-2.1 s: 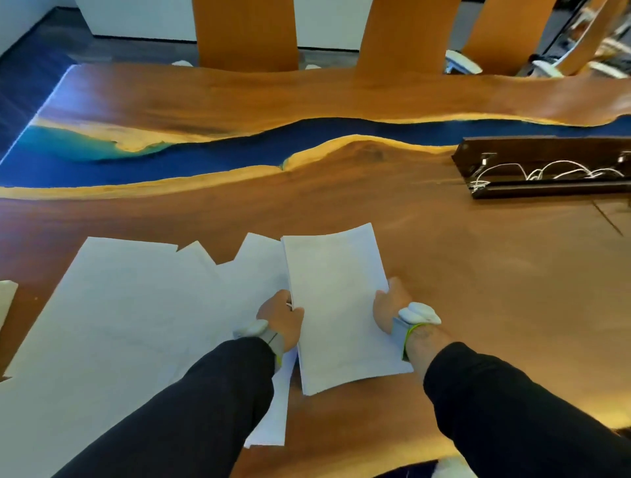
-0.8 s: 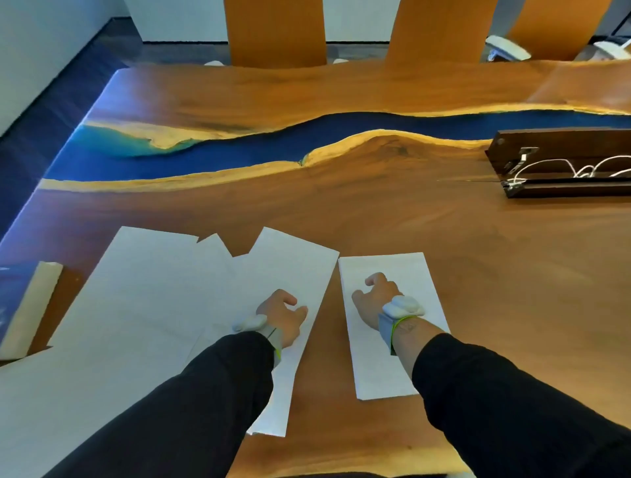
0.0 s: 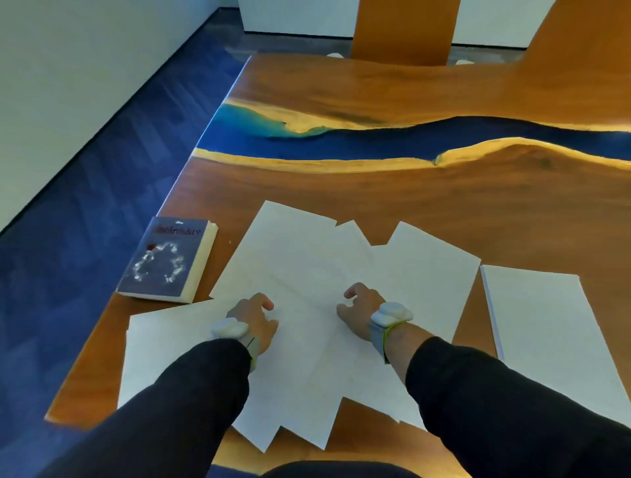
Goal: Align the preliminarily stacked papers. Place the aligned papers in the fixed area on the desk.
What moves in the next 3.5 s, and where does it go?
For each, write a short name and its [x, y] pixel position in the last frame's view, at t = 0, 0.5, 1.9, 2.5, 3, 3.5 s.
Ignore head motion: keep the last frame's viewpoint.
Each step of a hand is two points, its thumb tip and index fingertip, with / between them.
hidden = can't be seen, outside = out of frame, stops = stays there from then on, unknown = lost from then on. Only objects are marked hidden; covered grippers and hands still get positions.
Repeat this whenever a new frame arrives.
bunch of loose white sheets: [271, 310] [274, 332] [278, 339] [278, 326] [286, 324] [302, 327]
bunch of loose white sheets: [419, 291] [419, 291] [419, 291] [419, 291] [411, 315] [410, 312]
left hand: [274, 316]/[269, 306] [243, 344]/[224, 295] [240, 296]/[245, 296] [240, 281]/[238, 282] [251, 279]/[241, 277] [262, 284]/[255, 284]
right hand: [337, 302]/[347, 295] [305, 313]/[327, 290] [316, 293]/[316, 289] [353, 295]/[372, 274] [354, 331]/[370, 294] [370, 295]/[362, 279]

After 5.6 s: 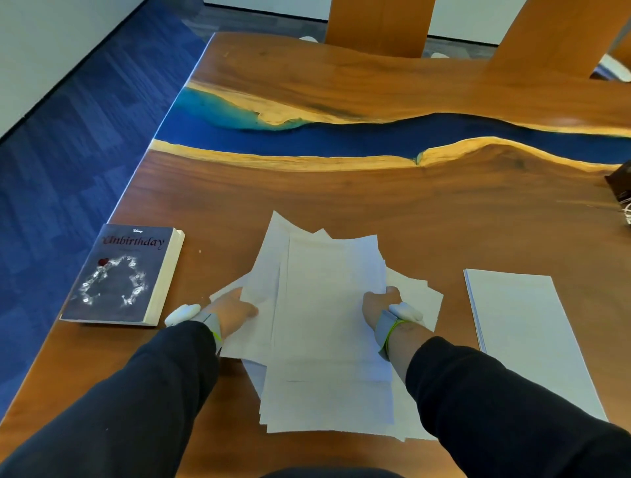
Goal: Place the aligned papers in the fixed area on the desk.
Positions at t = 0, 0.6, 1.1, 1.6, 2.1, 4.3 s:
bunch of loose white sheets: [320, 330] [307, 313] [305, 263] [309, 239] [318, 244] hidden
left hand: [256, 308]/[254, 301] [274, 307]/[264, 302] [261, 269]/[261, 255] [264, 250]/[255, 237] [262, 266]/[272, 259] [355, 307]/[347, 302]
right hand: [369, 295]/[378, 292] [348, 304]/[352, 293] [345, 269]/[346, 254] [354, 249]/[360, 223] [359, 259]/[362, 245] [456, 319]/[458, 315]

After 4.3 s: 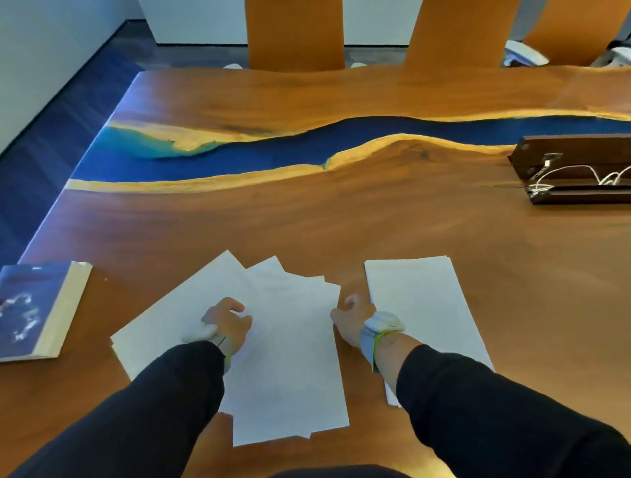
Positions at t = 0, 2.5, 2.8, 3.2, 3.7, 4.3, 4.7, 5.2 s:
bunch of loose white sheets: [271, 345] [261, 345] [258, 347] [252, 333] [229, 273] [219, 254] [221, 251] [274, 279]
left hand: [248, 312]/[242, 308] [207, 316]/[181, 319] [206, 315]/[191, 316] [193, 311]/[193, 313] [155, 283]/[169, 276] [118, 272]/[111, 255] [125, 274]/[130, 263] [203, 277]/[208, 283]
right hand: [337, 311]/[346, 306] [259, 313]/[280, 317] [245, 314]/[272, 315] [220, 297]/[224, 285] [230, 262]/[223, 242] [222, 257]/[225, 241] [226, 266]/[229, 257] [301, 262]/[305, 269]

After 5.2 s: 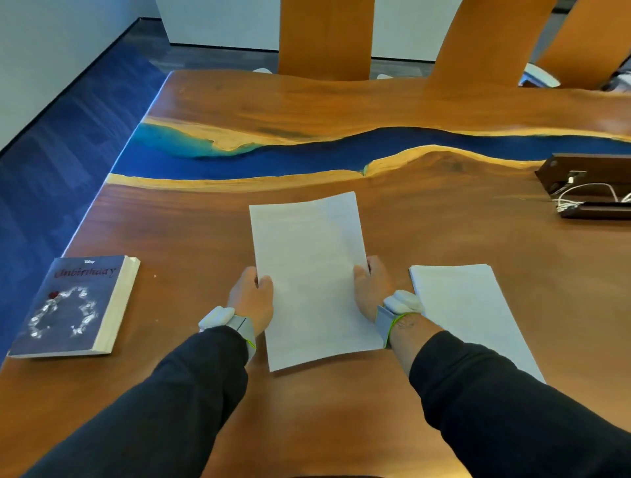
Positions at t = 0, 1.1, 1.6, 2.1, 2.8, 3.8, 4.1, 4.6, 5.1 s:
stack of white paper: [468, 313] [493, 327] [415, 324] [334, 321] [208, 298] [185, 256] [193, 255] [207, 229] [211, 255]
bunch of loose white sheets: [312, 281] [472, 333] hidden hidden hidden hidden hidden hidden hidden
left hand: [263, 276]/[267, 282] [438, 319]/[426, 325] unknown
right hand: [359, 264]/[360, 271] [504, 318]/[518, 316] unknown

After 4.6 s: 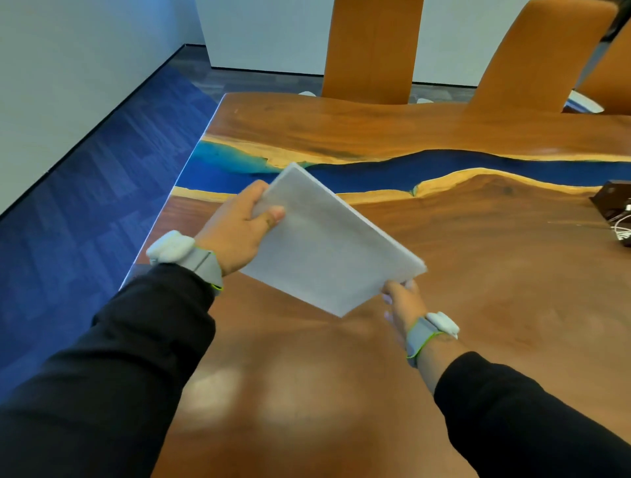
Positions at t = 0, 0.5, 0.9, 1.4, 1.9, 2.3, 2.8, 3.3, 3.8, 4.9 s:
stack of white paper: [320, 244] [317, 270] [316, 280] [316, 282] [323, 279] [323, 275] [337, 225] [324, 254] [378, 303] [476, 321]
left hand: [283, 208]/[278, 206] [251, 275]/[248, 260] [244, 283]/[249, 265] [245, 280]/[245, 267] [347, 275]/[344, 248] [335, 241]/[330, 244] [286, 227]/[286, 213] [276, 268]/[275, 249] [332, 293]/[333, 290] [424, 313]/[416, 311]
right hand: [379, 289]/[383, 280] [380, 273]/[383, 256] [383, 277]/[385, 257] [376, 283]/[373, 272] [377, 281]/[374, 271] [378, 279]/[390, 273] [379, 236]/[378, 215] [362, 270]/[364, 256] [417, 302]/[418, 299] [521, 323]/[526, 321]

